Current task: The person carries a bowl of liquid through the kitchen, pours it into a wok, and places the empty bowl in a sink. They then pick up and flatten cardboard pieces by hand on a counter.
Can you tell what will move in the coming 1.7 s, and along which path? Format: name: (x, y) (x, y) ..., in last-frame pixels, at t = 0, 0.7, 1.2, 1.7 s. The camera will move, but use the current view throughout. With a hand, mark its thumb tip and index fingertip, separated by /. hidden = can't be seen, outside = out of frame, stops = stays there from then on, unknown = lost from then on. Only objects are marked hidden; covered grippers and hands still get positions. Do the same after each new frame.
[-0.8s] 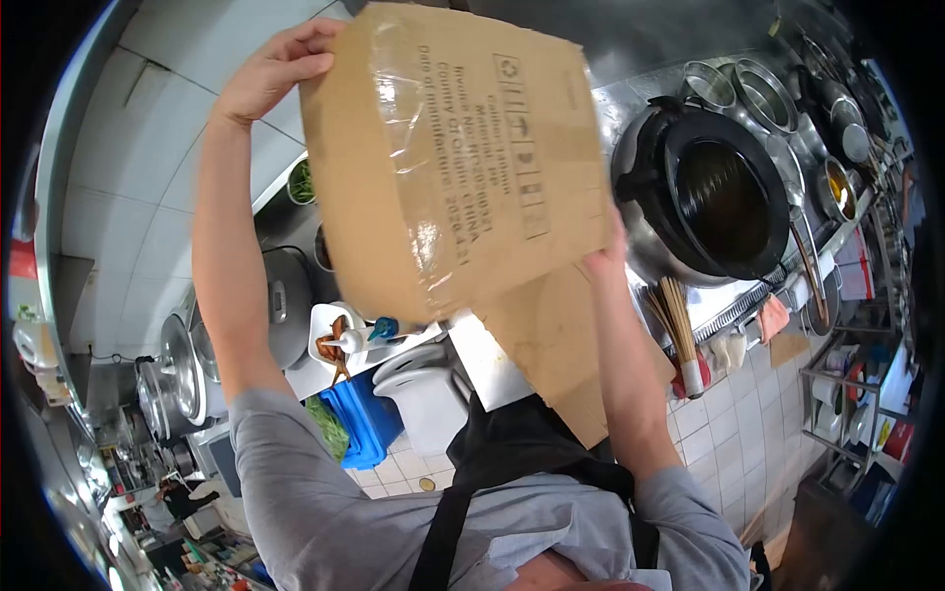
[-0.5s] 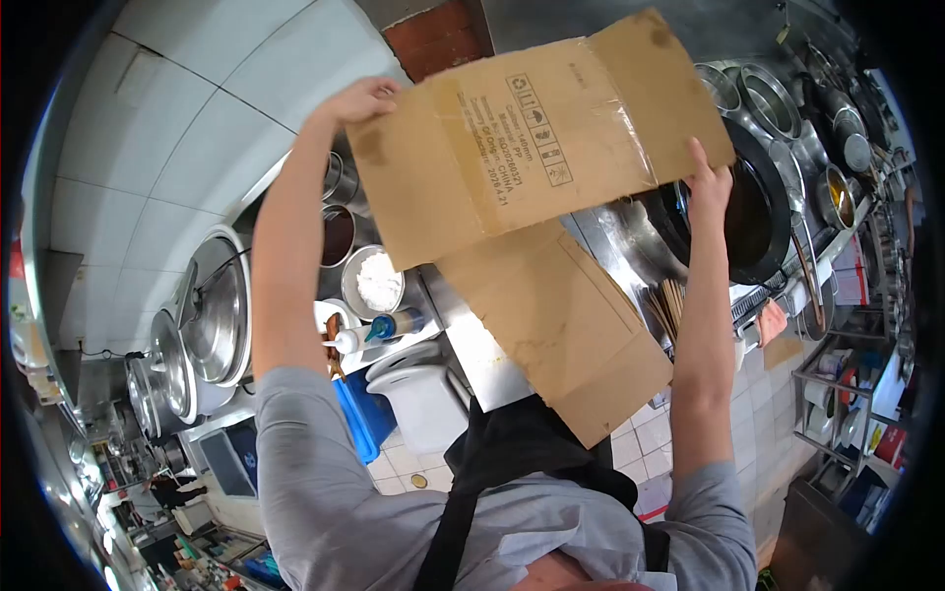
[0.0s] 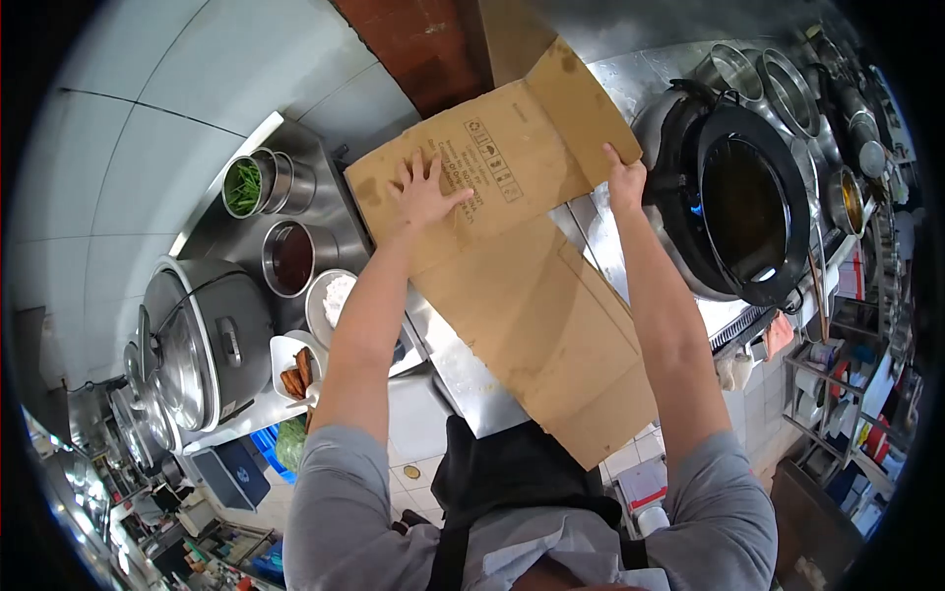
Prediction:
printed cardboard sheet: (499, 160) (481, 165) (507, 150) (597, 279)
left hand: (467, 187)/(433, 149) (464, 187)/(427, 164) (485, 143)/(448, 122) (705, 207)/(693, 186)
right hand: (606, 145)/(609, 138) (590, 154)/(590, 148) (630, 161)/(626, 156) (791, 327)/(819, 293)

